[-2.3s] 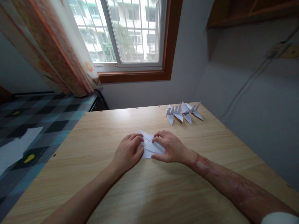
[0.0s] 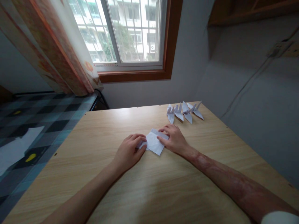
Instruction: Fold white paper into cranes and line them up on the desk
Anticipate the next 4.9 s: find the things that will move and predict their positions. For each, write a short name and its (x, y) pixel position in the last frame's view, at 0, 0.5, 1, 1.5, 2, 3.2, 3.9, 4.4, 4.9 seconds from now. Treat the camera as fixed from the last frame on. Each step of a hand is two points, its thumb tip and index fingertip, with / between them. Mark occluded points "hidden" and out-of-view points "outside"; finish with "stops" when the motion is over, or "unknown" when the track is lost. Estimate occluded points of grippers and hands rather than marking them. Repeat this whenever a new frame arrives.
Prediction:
white origami paper: (154, 142) (154, 144) (154, 144) (151, 143) (149, 141) (148, 143) (146, 144) (150, 142) (151, 143)
left hand: (145, 145)/(148, 144) (145, 145)/(148, 144) (145, 146)/(149, 146) (150, 152)/(150, 147) (147, 144)/(147, 148) (147, 142)/(149, 145) (135, 139)/(134, 138) (143, 146)/(148, 147) (145, 145)/(147, 146)
right hand: (158, 137)/(159, 134) (160, 135)/(159, 130) (159, 139)/(158, 132) (155, 149)/(149, 145) (155, 149)/(156, 147) (155, 151)/(147, 144) (157, 153)/(149, 147) (155, 149)/(153, 145) (155, 145)/(157, 145)

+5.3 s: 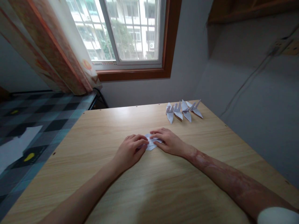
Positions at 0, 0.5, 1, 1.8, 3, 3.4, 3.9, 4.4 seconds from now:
white origami paper: (150, 142) (149, 142) (149, 142) (148, 144) (153, 139) (153, 139) (156, 134) (156, 134)
left hand: (146, 145)/(149, 145) (145, 145)/(147, 140) (144, 145)/(149, 143) (144, 142)/(146, 142) (146, 145)/(150, 143) (152, 146)/(152, 145) (156, 139)/(154, 141) (154, 137)/(155, 139)
right hand: (154, 143)/(150, 139) (155, 143)/(147, 140) (153, 145)/(148, 141) (152, 154)/(149, 142) (156, 134)/(158, 136) (156, 135)/(156, 135) (157, 138)/(159, 138) (157, 138)/(158, 137)

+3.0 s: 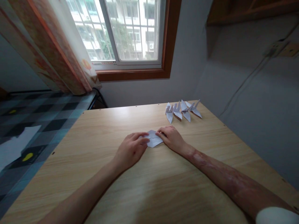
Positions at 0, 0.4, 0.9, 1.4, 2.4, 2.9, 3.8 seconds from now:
white origami paper: (152, 139) (153, 138) (156, 134) (156, 133) (156, 134) stops
left hand: (145, 145)/(149, 142) (152, 146)/(151, 144) (155, 138)/(154, 141) (153, 137)/(155, 139) (152, 141)/(155, 141) (150, 138)/(152, 135) (151, 136)/(153, 137)
right hand: (156, 133)/(157, 136) (156, 135)/(156, 134) (157, 137)/(159, 137) (157, 137)/(157, 137) (159, 136)/(154, 128) (159, 136)/(153, 136) (157, 133)/(156, 135)

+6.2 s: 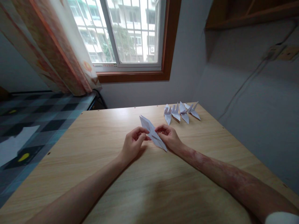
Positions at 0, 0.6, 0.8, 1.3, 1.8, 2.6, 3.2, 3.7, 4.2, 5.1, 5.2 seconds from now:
left hand: (149, 133)/(149, 134) (154, 137)/(150, 136) (152, 135)/(149, 134) (151, 133)/(146, 129) (148, 130)/(147, 129) (152, 135)/(151, 132) (150, 133)/(149, 132) (153, 135)/(151, 130) (151, 134)/(151, 132) (153, 135)/(147, 132) (153, 135)/(147, 131)
right hand: (154, 134)/(155, 132) (151, 136)/(154, 133) (151, 136)/(155, 129) (153, 134)/(157, 125) (154, 138)/(154, 127) (154, 132)/(157, 133) (154, 133)/(156, 121) (153, 134)/(151, 129) (155, 133)/(151, 131) (155, 133)/(157, 122) (155, 133)/(156, 127)

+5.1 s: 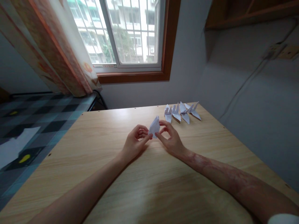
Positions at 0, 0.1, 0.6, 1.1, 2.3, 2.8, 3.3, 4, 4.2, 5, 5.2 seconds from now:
white origami paper: (155, 128) (155, 128) (155, 128) (155, 130) (154, 129) (152, 129) (153, 131) (153, 131) (154, 131) (151, 135) (150, 136)
left hand: (153, 136)/(148, 132) (153, 135)/(148, 132) (151, 133)/(148, 131) (152, 135)/(150, 133) (155, 139)/(155, 136) (151, 134)/(152, 131) (153, 136)/(152, 133) (152, 135)/(149, 131) (152, 135)/(151, 133) (151, 134)/(151, 133) (151, 134)/(153, 131)
right hand: (156, 133)/(158, 123) (156, 133)/(156, 128) (157, 131)/(161, 123) (154, 134)/(154, 133) (154, 135)/(154, 134) (155, 134)/(152, 136) (153, 137)/(159, 119) (152, 135)/(150, 133) (152, 135)/(153, 137) (157, 129)/(158, 137) (162, 125)/(161, 123)

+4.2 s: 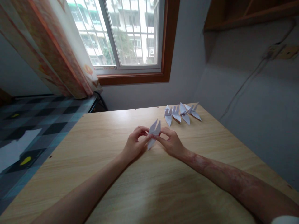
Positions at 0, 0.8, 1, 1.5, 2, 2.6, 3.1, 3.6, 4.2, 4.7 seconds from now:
white origami paper: (154, 133) (152, 136) (151, 138) (152, 139) (152, 139) (152, 139) (153, 139) (154, 140) (153, 138) (150, 131)
right hand: (153, 136)/(154, 138) (158, 131)/(159, 138) (163, 126)/(161, 124) (162, 128)/(163, 125) (162, 129)/(161, 127) (161, 128)/(161, 127) (162, 126)/(162, 128) (162, 129)/(164, 126) (166, 126)/(166, 124) (152, 139)/(151, 139)

